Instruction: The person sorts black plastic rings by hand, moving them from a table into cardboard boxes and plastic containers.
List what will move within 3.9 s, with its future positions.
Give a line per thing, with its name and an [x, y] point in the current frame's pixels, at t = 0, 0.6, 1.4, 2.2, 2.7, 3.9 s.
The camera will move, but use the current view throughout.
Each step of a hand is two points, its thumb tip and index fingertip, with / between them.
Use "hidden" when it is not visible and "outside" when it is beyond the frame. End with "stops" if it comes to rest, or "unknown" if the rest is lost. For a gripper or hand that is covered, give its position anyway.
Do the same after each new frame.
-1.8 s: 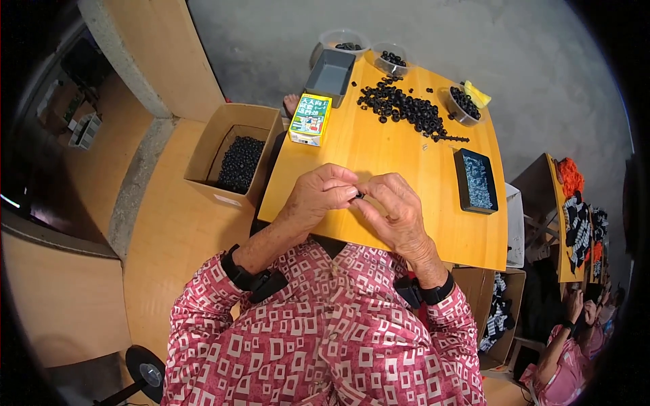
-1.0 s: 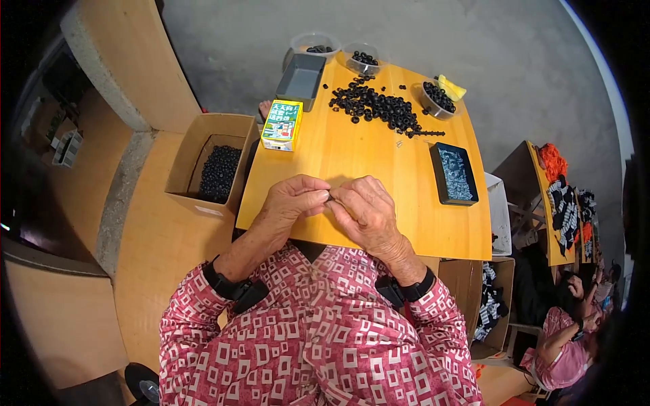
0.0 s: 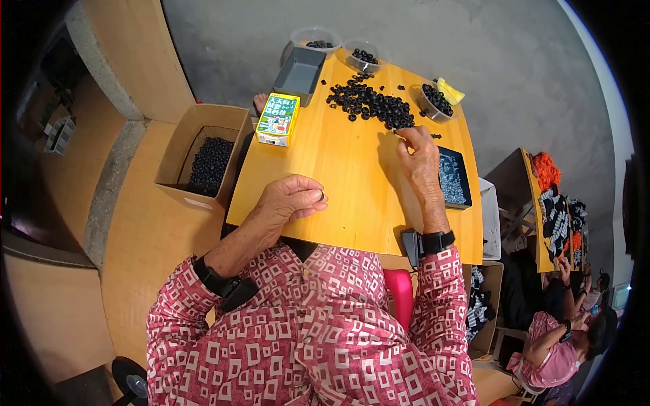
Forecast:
tiny metal spring: [395, 132] [377, 143] [341, 204] hidden hidden hidden
left hand: [318, 193]/[320, 189] [318, 194]/[320, 189] [326, 204]/[330, 193] [323, 198]/[328, 190] [310, 190]/[318, 177] [321, 203]/[325, 194]
right hand: [400, 144]/[399, 137] [388, 157]/[390, 152] [353, 206]/[352, 200] [360, 231]/[360, 219] unknown

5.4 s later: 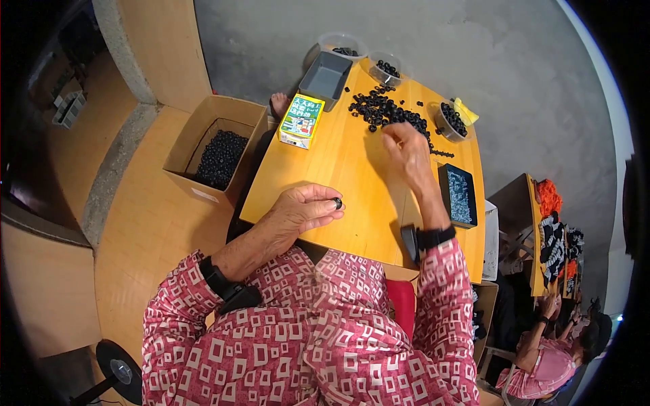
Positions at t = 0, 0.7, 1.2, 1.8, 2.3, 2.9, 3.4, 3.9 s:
black plastic ring piece: [337, 203] [333, 198] [333, 198] [334, 191] [333, 189] [333, 188] [338, 192] [346, 203]
left hand: [333, 203]/[336, 197] [330, 198]/[333, 191] [329, 198]/[332, 191] [331, 192]/[334, 185] [331, 194]/[332, 182] [332, 195]/[331, 181] [335, 197]/[337, 185] [340, 205]/[345, 198]
right hand: [384, 138]/[386, 134] [351, 123]/[352, 120] [374, 187]/[375, 181] [350, 209]/[348, 177] [342, 208]/[341, 179] [344, 206]/[350, 195] [351, 208]/[356, 199] [362, 209]/[365, 198]

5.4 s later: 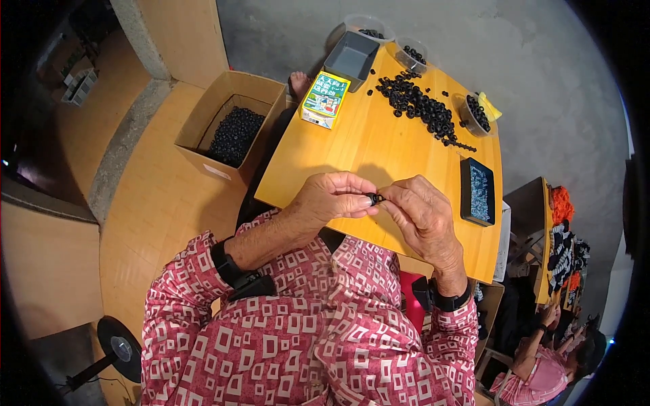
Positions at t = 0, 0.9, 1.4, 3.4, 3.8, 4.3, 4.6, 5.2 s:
right hand: [386, 206]/[388, 192] [387, 204]/[386, 192] [390, 205]/[390, 193] [385, 203]/[386, 196] [382, 206]/[383, 197] [368, 205]/[373, 187] [365, 208]/[372, 192] [359, 202]/[372, 180]

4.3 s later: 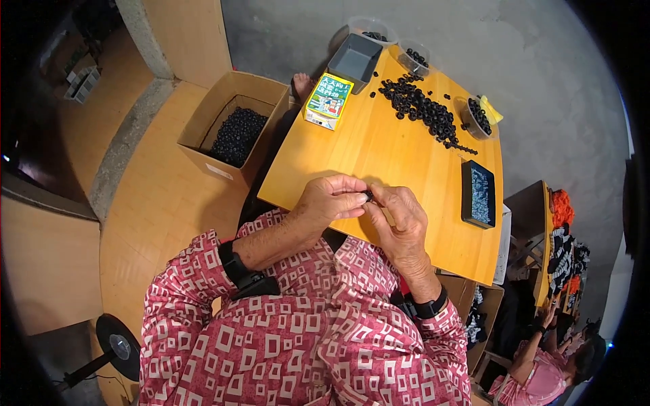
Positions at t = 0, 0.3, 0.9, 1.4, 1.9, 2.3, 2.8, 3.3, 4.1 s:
black plastic ring piece: [367, 195] [370, 197] [367, 190] [368, 190] [368, 197] [372, 201] [375, 196] [359, 182] hidden
left hand: [362, 194]/[365, 190] [363, 194]/[366, 193] [362, 190]/[365, 189] [363, 191]/[366, 190] [365, 190]/[367, 193] [367, 195]/[369, 204] [367, 185]/[370, 196] [354, 183]/[358, 175] [316, 129]/[323, 123]
right hand: [370, 206]/[375, 188] [366, 209]/[374, 193] [361, 203]/[375, 181] [363, 201]/[375, 189] [364, 202]/[377, 195] [367, 203]/[380, 201] [371, 197]/[385, 205] [363, 195]/[372, 179] [401, 160]/[404, 157]

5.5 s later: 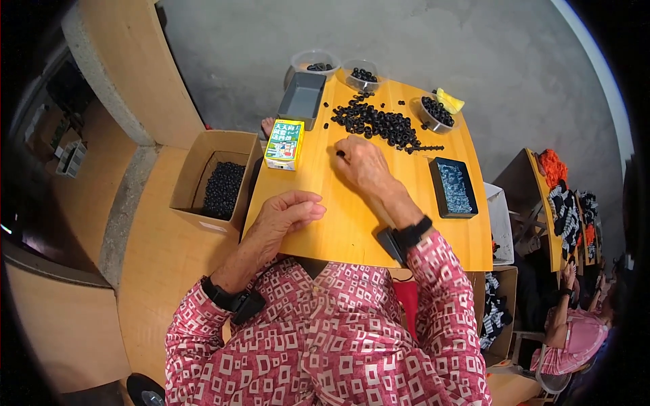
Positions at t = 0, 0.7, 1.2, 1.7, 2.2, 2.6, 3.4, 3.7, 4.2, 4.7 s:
black plastic ring piece: [340, 153] [336, 208] [332, 211] [330, 219] [330, 220] [329, 221] [326, 216] [326, 217] [325, 214] [334, 221]
tiny metal spring: hidden hidden hidden hidden hidden hidden hidden hidden [373, 184] [342, 219]
left hand: [313, 203]/[319, 200] [328, 209]/[331, 199] [324, 208]/[329, 201] [324, 217]/[328, 215] [324, 218]/[329, 217] [323, 218]/[329, 218] [321, 213]/[326, 212] [321, 213]/[327, 212] [324, 217]/[327, 210] [332, 226]/[336, 216]
right hand: [343, 154]/[344, 154] [340, 217]/[340, 201] [334, 217]/[337, 207] [418, 153]/[420, 154] [427, 152]/[425, 153] [407, 164]/[407, 161] [402, 170]/[402, 167] [400, 172]/[399, 170] [379, 191]/[378, 186] [350, 226]/[349, 219]

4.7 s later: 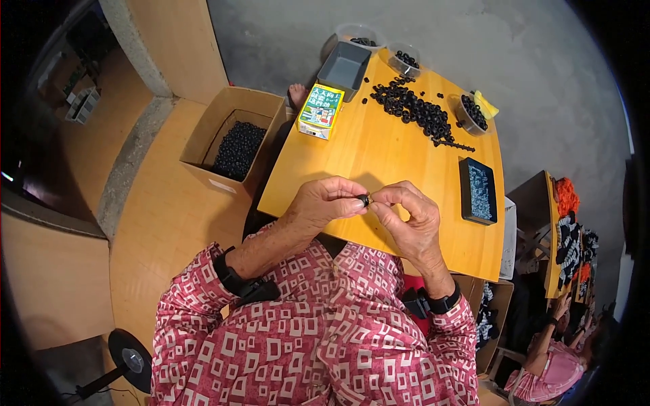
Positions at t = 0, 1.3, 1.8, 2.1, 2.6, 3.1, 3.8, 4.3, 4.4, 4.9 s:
black plastic ring piece: [363, 200] [362, 199] [355, 200] [355, 197] [353, 197] [351, 196] [344, 194] [351, 198] stops
thin black plastic sprue: [461, 146] [461, 146] [461, 146] [461, 146] [483, 136] [503, 127] hidden hidden hidden hidden
left hand: [358, 205]/[363, 195] [358, 198]/[363, 194] [351, 201]/[354, 194] [352, 199]/[355, 193] [348, 197]/[352, 192] [346, 195]/[351, 191] [339, 193]/[343, 188] [345, 197]/[349, 193] [346, 198]/[351, 194] [349, 201]/[353, 197]
right hand: [378, 208]/[378, 200] [374, 216]/[373, 200] [364, 218]/[364, 202] [393, 193]/[392, 177] [462, 141]/[460, 142] [508, 145]/[509, 142] [518, 200]/[519, 196] [450, 140]/[448, 138] [441, 139]/[438, 137] [434, 146]/[434, 142]

